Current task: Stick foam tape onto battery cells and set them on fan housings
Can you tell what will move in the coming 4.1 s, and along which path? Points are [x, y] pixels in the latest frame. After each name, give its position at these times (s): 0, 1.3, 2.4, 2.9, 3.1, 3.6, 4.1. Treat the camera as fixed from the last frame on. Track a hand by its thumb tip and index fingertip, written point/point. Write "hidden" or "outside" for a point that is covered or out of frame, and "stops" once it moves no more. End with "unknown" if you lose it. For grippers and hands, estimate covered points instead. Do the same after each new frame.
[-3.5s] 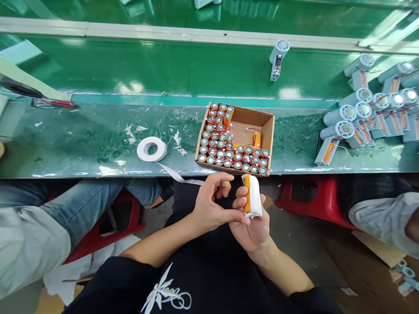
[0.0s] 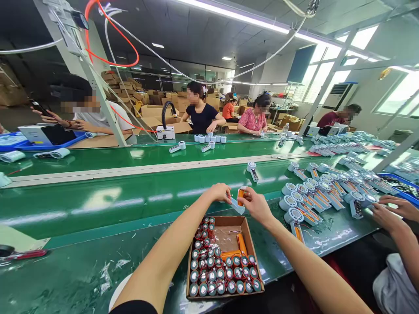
white foam tape roll: [120, 292] [136, 297] [197, 282] [224, 295] [233, 299] [235, 275] [228, 302]
orange battery cell: [243, 195] hidden [266, 193] stops
light blue fan housing: [236, 205] [247, 191] [262, 205] stops
orange battery cell: hidden hidden hidden [261, 291] [260, 284] [255, 247] [273, 252]
left hand: [232, 202]/[229, 199] outside/[144, 296] [198, 308]/[203, 287] [209, 313]/[227, 305] outside [225, 302]/[246, 291] outside/[230, 313]
right hand: [239, 198]/[240, 192] [246, 188]/[249, 187] [225, 228]/[222, 226] [251, 272]/[242, 248] [247, 277]/[232, 252] [247, 260]/[243, 243] [266, 263]/[274, 235]

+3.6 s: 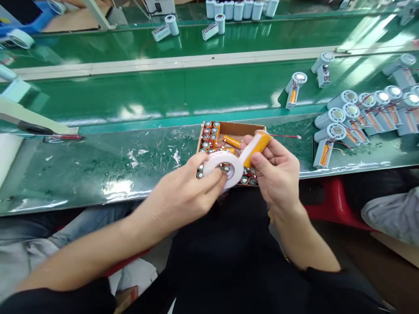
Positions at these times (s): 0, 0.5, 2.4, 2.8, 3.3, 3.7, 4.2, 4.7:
white foam tape roll: [223, 169] [216, 188] [111, 172] stops
orange battery cell: [256, 149] [268, 155] hidden hidden hidden hidden [247, 83] [241, 94]
light blue fan housing: hidden hidden outside [18, 103] [71, 83] [229, 103] [236, 102] [236, 98]
left hand: [212, 187]/[235, 182] [207, 202]/[218, 193] [95, 99]/[96, 109] [38, 113]/[17, 109] [93, 106]/[82, 96] [218, 112]/[225, 113] [231, 110]/[232, 105] [235, 102]/[235, 99]
right hand: [242, 159]/[242, 145] [265, 165]/[286, 140] unknown

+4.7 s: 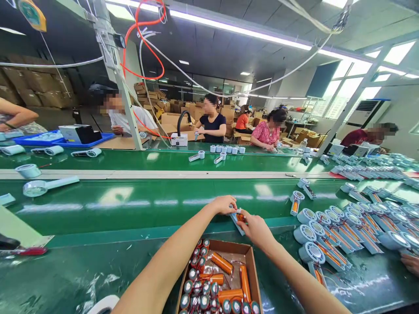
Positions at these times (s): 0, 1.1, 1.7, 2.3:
white foam tape roll: [105, 306] outside [78, 306] outside
orange battery cell: [241, 218] hidden [255, 223] [255, 223]
light blue fan housing: [237, 220] [242, 199] [250, 217] [250, 217]
orange battery cell: [222, 263] [222, 263] [228, 266] [269, 310]
left hand: [236, 213]/[235, 209] outside outside/[94, 308] outside
right hand: [240, 224]/[236, 217] [247, 207]/[247, 205] [230, 258]/[230, 254] [261, 306]/[283, 297]

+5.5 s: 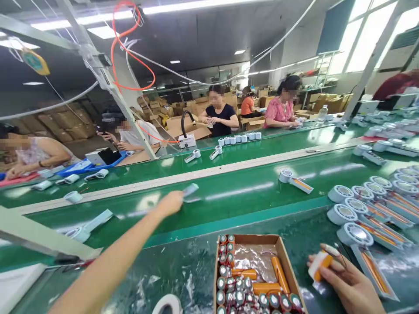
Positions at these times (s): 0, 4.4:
left hand: [192, 206]/[189, 200] outside

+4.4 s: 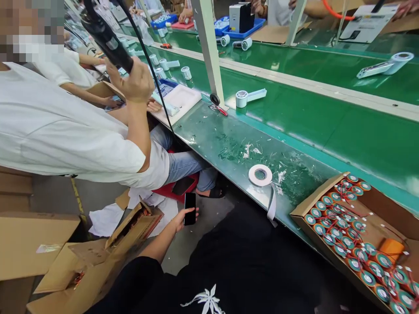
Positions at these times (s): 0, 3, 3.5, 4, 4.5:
white foam tape roll: [260, 175] [278, 175] [283, 167] [297, 185] [326, 203]
left hand: [197, 205]/[199, 208] [289, 191]/[305, 191] [291, 178]/[308, 178] [297, 189]/[322, 195] [322, 206]/[356, 218]

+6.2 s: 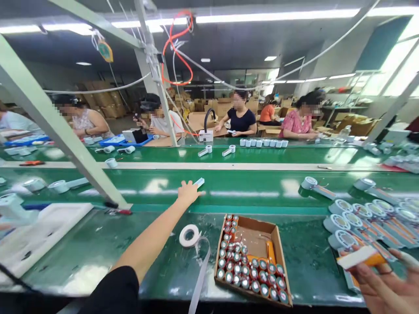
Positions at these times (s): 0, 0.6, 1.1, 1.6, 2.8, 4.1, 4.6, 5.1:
white foam tape roll: [189, 235] [189, 235] [189, 235] [189, 235] [189, 235] [184, 236] [190, 245] [209, 254]
orange battery cell: [361, 259] [257, 198] [246, 201] hidden [261, 205] [268, 192] stops
light blue fan housing: [195, 185] [238, 201] [240, 202] [247, 203] [252, 203] [263, 188] stops
left hand: [203, 195]/[199, 191] [238, 201]/[235, 198] [244, 195]/[242, 193] unknown
right hand: [362, 267]/[380, 248] [257, 202]/[253, 192] [249, 205]/[242, 199] [253, 201]/[253, 202] [264, 209]/[261, 208] [240, 231]/[237, 220] outside [266, 254]/[267, 252]

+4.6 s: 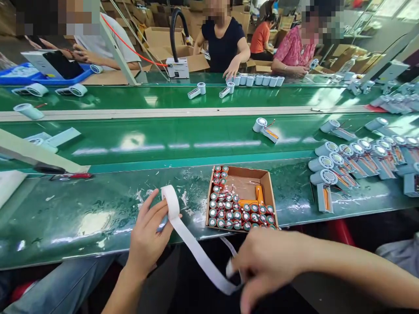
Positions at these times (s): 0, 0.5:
white foam tape roll: [170, 203] [194, 208]
left hand: [172, 215]/[177, 209] [191, 221]/[198, 211]
right hand: [238, 300]/[246, 280] [251, 196]/[252, 193]

